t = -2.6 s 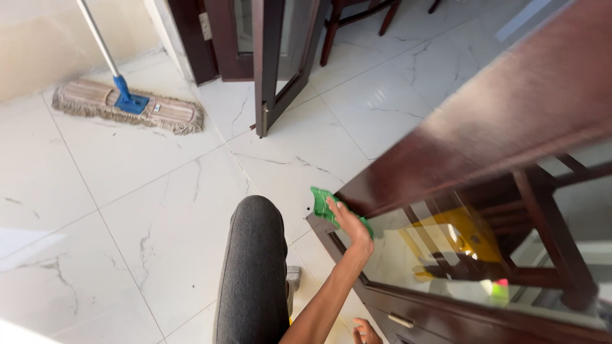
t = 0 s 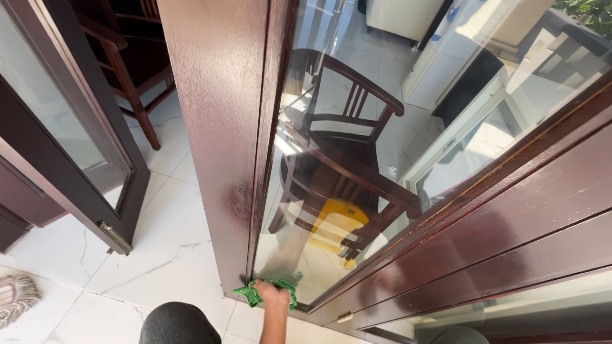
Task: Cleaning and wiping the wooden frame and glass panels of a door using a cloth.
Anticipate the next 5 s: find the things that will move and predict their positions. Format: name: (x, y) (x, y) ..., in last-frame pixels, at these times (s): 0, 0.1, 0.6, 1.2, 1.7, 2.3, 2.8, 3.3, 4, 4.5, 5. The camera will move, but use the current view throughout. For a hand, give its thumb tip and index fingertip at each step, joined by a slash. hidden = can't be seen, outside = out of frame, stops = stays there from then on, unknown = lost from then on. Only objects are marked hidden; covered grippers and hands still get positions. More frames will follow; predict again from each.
green striped cloth: (266, 290) (266, 290) (298, 300) (299, 223) outside outside (394, 337) (445, 334) (359, 343) outside outside
left hand: (257, 279)/(268, 264) (257, 280)/(269, 265) (290, 287)/(300, 276) (333, 266)/(318, 237) (308, 339)/(313, 335) outside outside outside outside outside outside

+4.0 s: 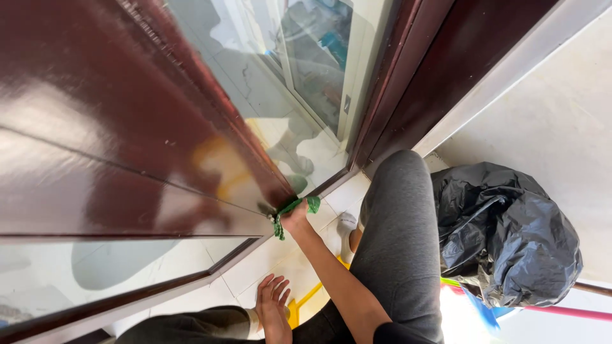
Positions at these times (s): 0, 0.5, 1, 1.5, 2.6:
green striped cloth: (293, 210) (334, 204) (316, 198) (335, 188) (303, 201)
left hand: (268, 284)/(273, 275) (261, 309)/(263, 304) (268, 284)/(270, 277) (266, 286)/(270, 279) (271, 278)/(276, 270)
right hand: (304, 194)/(283, 186) (346, 194)/(335, 187) (329, 188)/(317, 181) (347, 177)/(335, 172) (302, 195)/(294, 192)

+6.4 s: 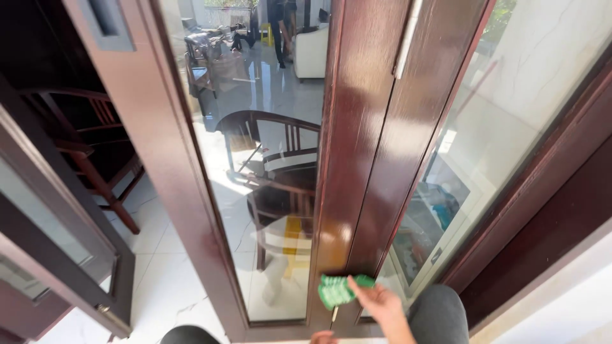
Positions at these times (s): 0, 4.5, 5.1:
green striped cloth: (344, 289) outside outside
wooden folding door with glass panels: (48, 253) outside outside
left hand: (336, 331)/(340, 325) outside outside
right hand: (376, 284)/(358, 279) outside outside

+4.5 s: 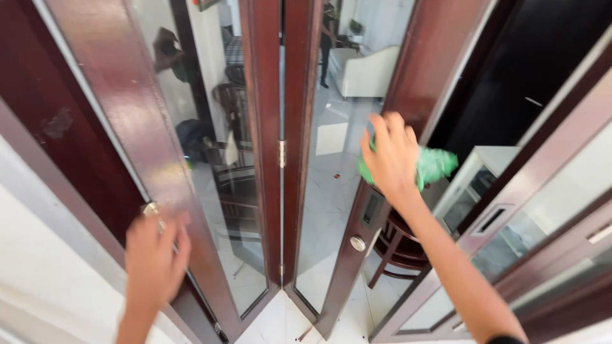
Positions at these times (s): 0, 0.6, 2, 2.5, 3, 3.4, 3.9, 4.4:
green striped cloth: (416, 166) (423, 131) (457, 143) (469, 133) (469, 138) (475, 151) (479, 152) (461, 166)
wooden folding door with glass panels: (283, 158) (271, 123) (290, 93) (279, 92) (281, 99) (280, 105) (278, 108) (240, 117)
left hand: (186, 237)/(183, 215) (160, 127)/(165, 97) (187, 136)/(181, 136) unknown
right hand: (367, 134)/(374, 123) (384, 115)/(397, 111) (425, 122)/(434, 118) (430, 124)/(439, 120) (427, 129)/(435, 125) (435, 136)/(443, 136) (434, 145)/(444, 142) (417, 154)/(426, 148)

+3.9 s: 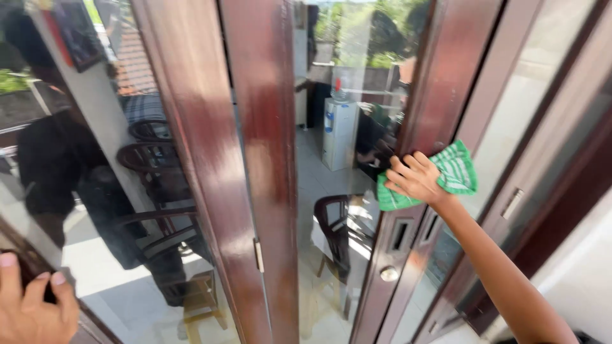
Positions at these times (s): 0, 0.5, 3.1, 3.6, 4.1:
green striped cloth: (428, 178) (417, 194) (324, 244) hidden hidden
wooden folding door with glass panels: (252, 210) (210, 243) (170, 302) (294, 136) (401, 124)
left hand: (57, 277)/(46, 272) (76, 267)/(52, 261) unknown
right hand: (388, 179)/(396, 175) (374, 190)/(382, 183) (325, 237)/(328, 223) unknown

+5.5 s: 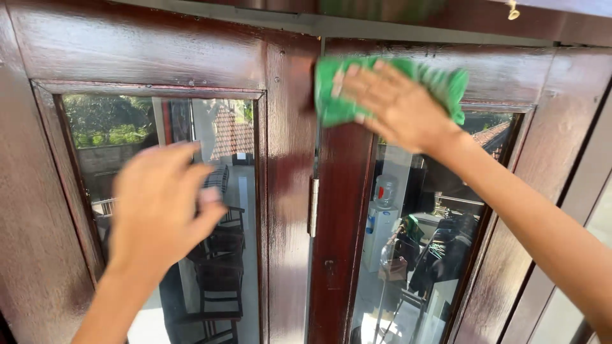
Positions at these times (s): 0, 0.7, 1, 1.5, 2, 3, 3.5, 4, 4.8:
green striped cloth: (387, 91) (399, 85) (414, 93) (439, 80) (401, 141) (517, 67) (576, 74) (556, 72) (586, 56)
wooden folding door with glass panels: (314, 220) (326, 211) (340, 209) (342, 211) (341, 215) (320, 222) (289, 222) (286, 220) (289, 215)
left hand: (206, 187)/(193, 164) (329, 39)/(312, 11) (344, 30)/(321, 7) (368, 31)/(337, 39) (350, 65)/(370, 20) (387, 105)/(386, 75) (356, 115)/(353, 87) (348, 105)/(342, 88) (353, 109)/(350, 102)
right hand: (355, 123)/(338, 94) (370, 122)/(347, 93) (385, 120)/(361, 93) (394, 115)/(376, 79) (390, 160)/(357, 143) (461, 102)/(446, 66) (516, 91)/(513, 63) (521, 96)/(510, 63) (551, 81)/(545, 34)

